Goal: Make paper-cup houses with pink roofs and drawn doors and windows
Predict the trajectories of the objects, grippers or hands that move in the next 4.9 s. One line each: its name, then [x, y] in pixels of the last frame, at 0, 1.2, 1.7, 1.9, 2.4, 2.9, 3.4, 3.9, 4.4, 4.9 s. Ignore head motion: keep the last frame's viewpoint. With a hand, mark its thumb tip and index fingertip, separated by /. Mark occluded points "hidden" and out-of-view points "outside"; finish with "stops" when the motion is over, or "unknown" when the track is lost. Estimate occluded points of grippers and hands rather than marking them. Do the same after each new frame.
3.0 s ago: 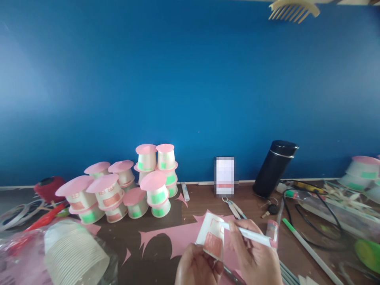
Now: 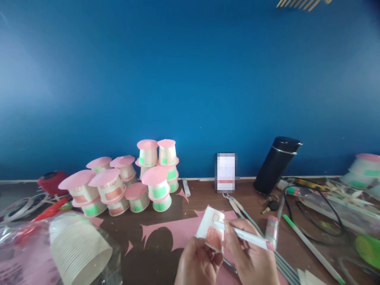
white marker with pink end: [245, 235] [245, 234] [245, 233] [245, 233] [253, 234] [257, 236] [246, 229] [248, 240] [248, 235] [247, 234]
left hand: [205, 237]/[207, 238] [203, 236]/[207, 235] [203, 236]/[206, 236] [203, 236]/[205, 236] [204, 236]/[201, 240] [203, 235]/[198, 240] [203, 235]/[204, 233] [203, 234]/[199, 240] [206, 235]/[202, 240] [208, 238]/[203, 242]
right hand: [228, 229]/[223, 230] [228, 226]/[225, 233] [229, 225]/[226, 232] [229, 226]/[226, 232] [234, 225]/[230, 223] [238, 224]/[234, 214] [235, 221]/[233, 208] [233, 232]/[227, 221] [232, 227]/[226, 222] [230, 228]/[225, 224]

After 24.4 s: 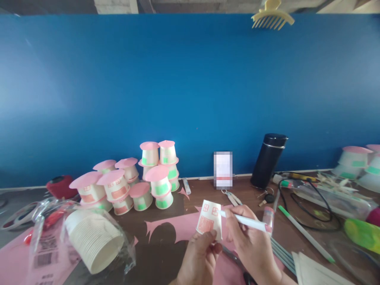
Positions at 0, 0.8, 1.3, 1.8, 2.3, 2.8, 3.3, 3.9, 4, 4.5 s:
white paper cup with drawn pink door and windows: [210, 219] [209, 218] [209, 219] [208, 217] [209, 214] [212, 214] [226, 200] [223, 207] stops
white marker with pink end: [246, 221] [245, 223] [244, 224] [254, 223] [235, 213] [234, 215] [247, 207] [242, 208] [246, 206] [254, 206]
left hand: [216, 229]/[212, 230] [216, 229]/[213, 229] [216, 229]/[214, 229] [210, 227]/[207, 228] [218, 227]/[216, 219] [224, 229]/[226, 221] [203, 222]/[205, 227] [209, 209]/[214, 211] [207, 208]/[214, 209] [207, 210]/[212, 219]
right hand: [228, 213]/[226, 215] [226, 214]/[225, 220] [224, 217]/[226, 225] [239, 208]/[233, 197] [222, 212]/[223, 196] [222, 216]/[223, 199] [230, 204]/[241, 189] [228, 207]/[237, 192] [233, 206]/[241, 189] [243, 201]/[249, 186]

